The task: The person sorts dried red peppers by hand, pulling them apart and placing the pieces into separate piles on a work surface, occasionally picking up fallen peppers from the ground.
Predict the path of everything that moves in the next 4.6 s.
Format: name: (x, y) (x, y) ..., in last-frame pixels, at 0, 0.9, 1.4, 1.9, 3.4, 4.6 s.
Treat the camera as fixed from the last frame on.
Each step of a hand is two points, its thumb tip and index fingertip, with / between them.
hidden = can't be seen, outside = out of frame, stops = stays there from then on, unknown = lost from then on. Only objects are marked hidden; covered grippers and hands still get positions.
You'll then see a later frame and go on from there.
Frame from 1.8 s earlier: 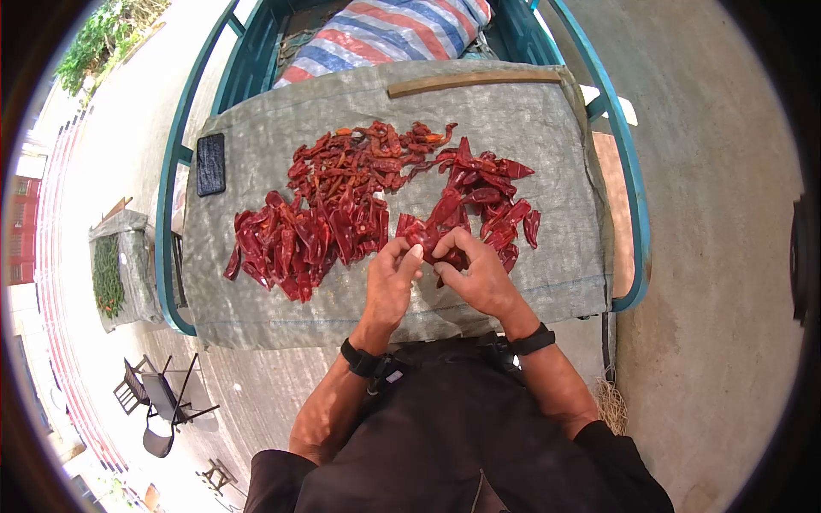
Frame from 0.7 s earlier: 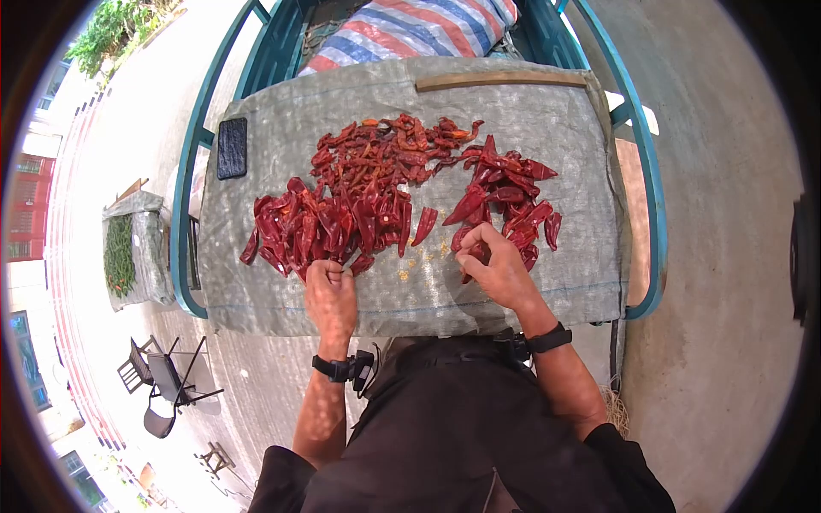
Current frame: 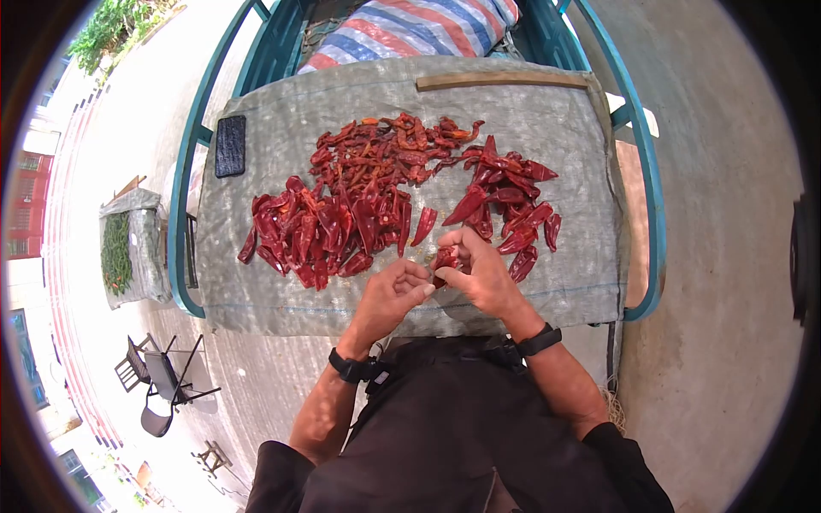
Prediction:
dark dried red pepper: (448, 262) (409, 265) (378, 263) (378, 263) hidden hidden
long dried red pepper: hidden hidden hidden (475, 238) (479, 261) (392, 262)
left hand: (427, 286)/(424, 278) (404, 283)/(394, 277) (364, 282)/(358, 278) (388, 281)/(385, 278) (392, 276)/(385, 271) (372, 288)/(369, 285)
right hand: (442, 272)/(444, 246) (449, 265)/(455, 247) (475, 220)/(497, 205) (471, 218)/(484, 213) (477, 267)/(478, 247) (416, 272)/(417, 254)

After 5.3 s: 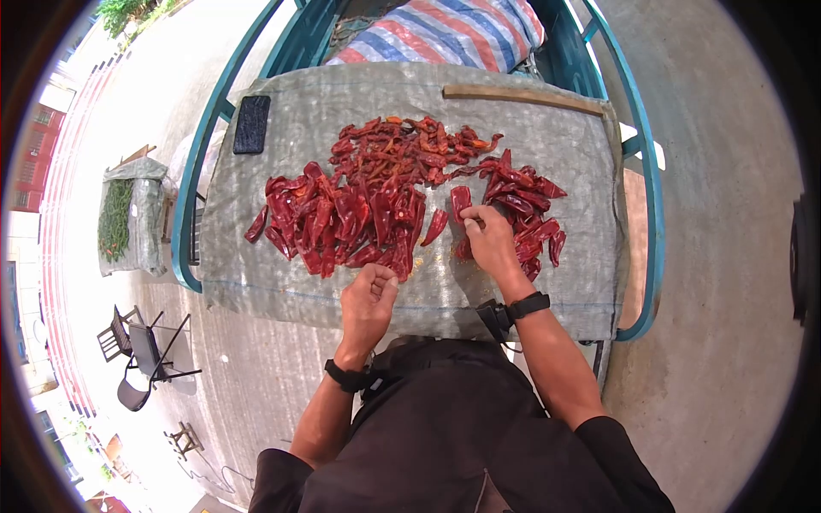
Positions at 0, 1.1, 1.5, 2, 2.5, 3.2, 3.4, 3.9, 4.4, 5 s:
flat dried red pepper: (460, 204) (388, 252) (394, 245) stops
short dried red pepper: (463, 249) (463, 249) (463, 249) (473, 244) (448, 255) (359, 242) (364, 244) hidden hidden hidden
small dried red pepper: hidden (488, 248) (488, 248) (484, 251) (468, 263) (465, 251) (465, 248) (444, 246) (425, 262) hidden
left hand: (393, 281)/(392, 279) (385, 275)/(375, 276) (386, 268)/(378, 263) (407, 273)/(404, 270) (447, 264)/(442, 256) (358, 249)/(351, 237) (355, 253)/(351, 242) (353, 256)/(355, 243) (413, 269)/(408, 258) (376, 246)/(372, 251)
right hand: (469, 223)/(466, 213) (445, 278)/(440, 273) (494, 254)/(489, 230) (474, 259)/(472, 235) (455, 274)/(456, 253) (451, 260)/(454, 254) (451, 255)/(452, 250) (439, 258)/(439, 244) (425, 276)/(425, 257) (440, 265)/(442, 246)

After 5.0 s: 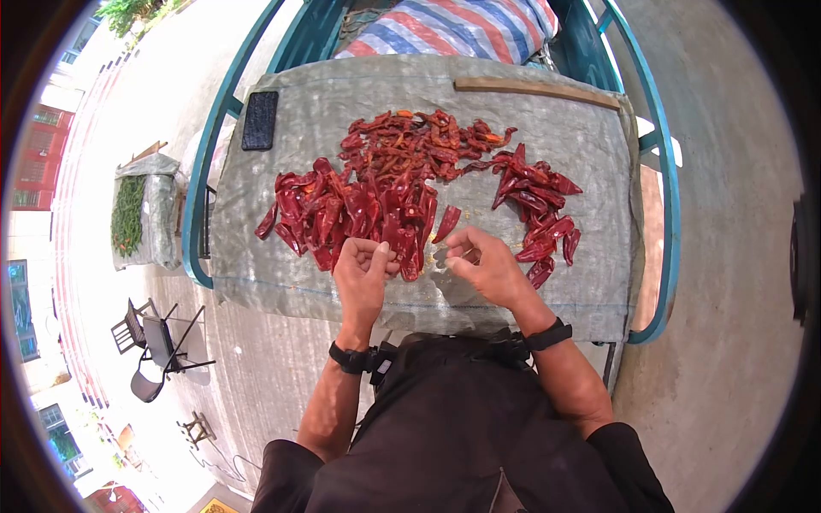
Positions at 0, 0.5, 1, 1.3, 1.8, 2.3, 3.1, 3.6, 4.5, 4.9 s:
broad dried red pepper: (538, 250) (538, 250) (538, 250) (538, 250) (526, 251) (476, 245) (394, 233) (374, 216) hidden hidden
large glossy dried red pepper: (540, 271) (540, 271) (540, 271) (540, 271) (533, 278) (496, 280) (489, 282) (488, 281) (458, 250) (454, 259)
left hand: (384, 244)/(380, 249) (379, 243)/(376, 246) (426, 250)/(423, 248) (430, 257)/(429, 255) (460, 269)/(457, 262) (478, 268)/(472, 257) (399, 251)/(391, 247) (387, 233)/(373, 237) (448, 261)/(454, 256) (444, 267)/(445, 263)
right hand: (449, 264)/(452, 245) (537, 245)/(539, 238) (544, 266)/(565, 256) (536, 251)/(562, 246) (521, 256)/(537, 247) (483, 261)/(492, 243) (485, 264)/(490, 249) (482, 263)/(486, 249) (468, 258)/(473, 230) (466, 259)/(468, 238)

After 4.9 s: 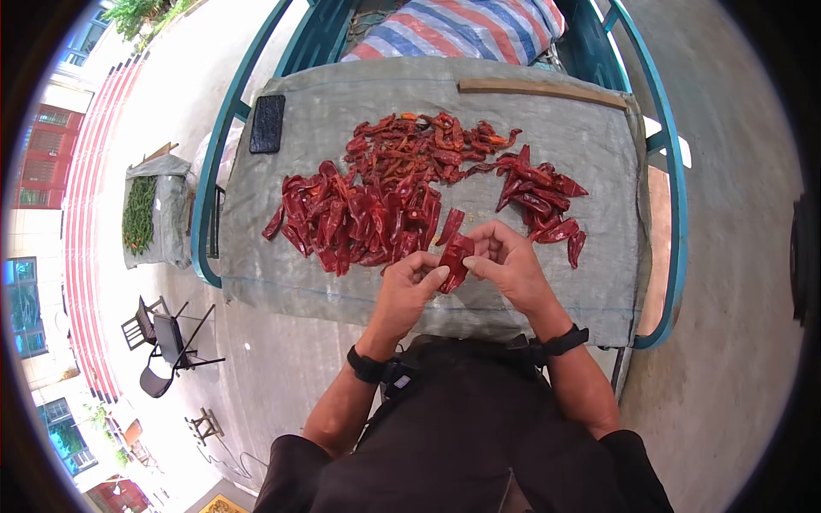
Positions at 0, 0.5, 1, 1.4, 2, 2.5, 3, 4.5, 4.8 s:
large glossy dried red pepper: (454, 262) (355, 244) hidden hidden hidden hidden hidden hidden hidden
slender dried red pepper: hidden hidden hidden hidden hidden hidden (564, 193) (345, 219) (359, 215)
left hand: (444, 269)/(445, 266) (345, 250)/(345, 251) (357, 249)/(352, 248) (362, 246)/(358, 245) (391, 254)/(385, 252) (431, 258)/(427, 255) (478, 266)/(472, 257) (353, 227)/(340, 230) (358, 231)/(344, 231)
right hand: (465, 262)/(468, 241) (479, 258)/(479, 246) (484, 259)/(485, 251) (512, 249)/(520, 229) (533, 219)/(536, 189) (538, 218)/(541, 201) (561, 195)/(556, 186) (504, 223)/(496, 217) (504, 224)/(494, 218)

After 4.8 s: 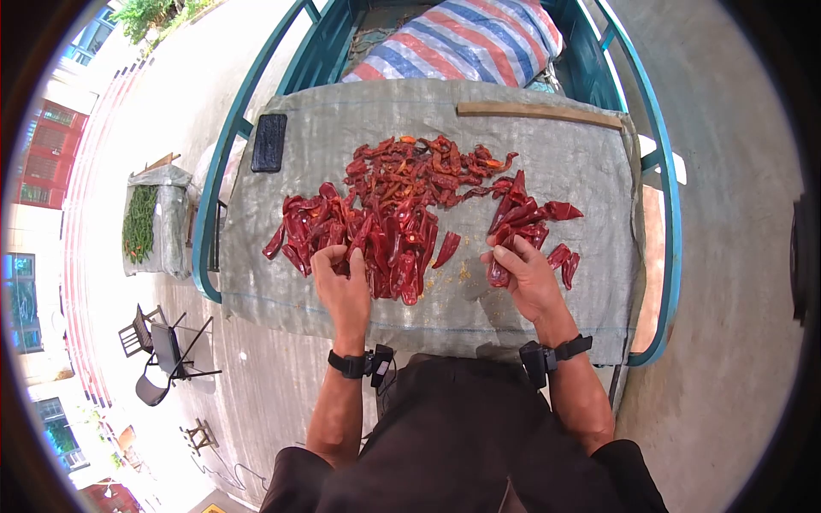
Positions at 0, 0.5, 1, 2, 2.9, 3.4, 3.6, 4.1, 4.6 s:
narrow dried red pepper: (500, 237) (472, 253) (466, 271) (459, 284) (453, 289) (442, 285) (437, 281) (415, 281) (424, 276)
dark glossy dried red pepper: (499, 272) (480, 287) (478, 304) (493, 280) (455, 274) (457, 275) (453, 268) (437, 252) (441, 259)
left hand: (357, 254)/(343, 253) (443, 276)/(438, 259) (460, 275)/(458, 265) (457, 275)/(455, 279) (453, 285)/(459, 275) (449, 282)/(444, 272) (437, 277)/(432, 269) (406, 274)/(400, 259) (413, 277)/(413, 270)
right hand: (498, 249)/(489, 243) (474, 264)/(463, 263) (470, 281)/(461, 275) (484, 277)/(484, 263) (474, 298)/(475, 287) (466, 297)/(471, 285) (463, 290)/(468, 280) (451, 281)/(450, 271) (469, 299)/(470, 288)

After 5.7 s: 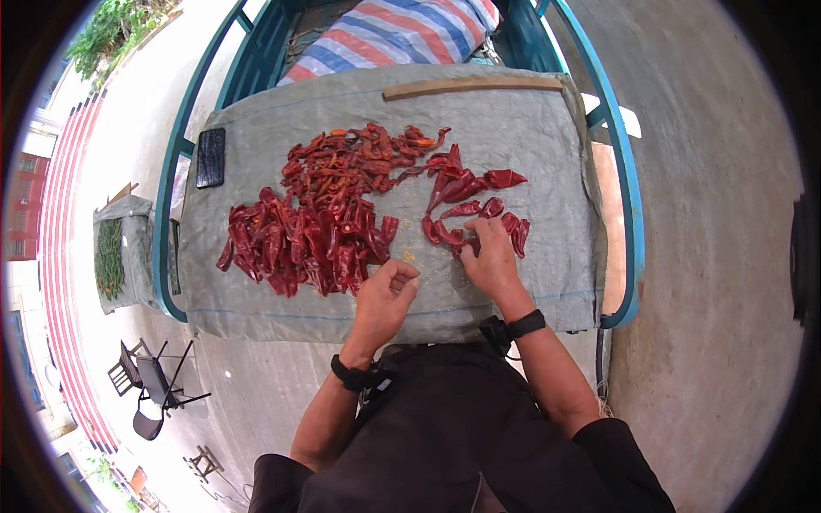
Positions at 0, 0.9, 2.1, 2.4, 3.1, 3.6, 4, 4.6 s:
thin dried red pepper: (470, 245) (451, 270) (429, 270) (412, 269) (370, 263) (369, 269) hidden hidden
curved dried red pepper: (431, 231) (431, 231) (431, 231) (431, 231) (431, 231) (418, 235) (406, 236) (381, 256)
left hand: (417, 283)/(413, 278) (428, 262)/(424, 256) (431, 272)/(429, 268) (418, 276)/(407, 270) (376, 273)/(365, 276) (367, 271)/(354, 274) (379, 267)/(373, 264) (380, 255)/(375, 253)
right hand: (468, 248)/(469, 228) (442, 257)/(446, 224) (437, 262)/(437, 240) (432, 266)/(435, 247) (437, 242)/(449, 222) (424, 248)/(432, 218) (412, 254)/(419, 222) (402, 264)/(401, 235)

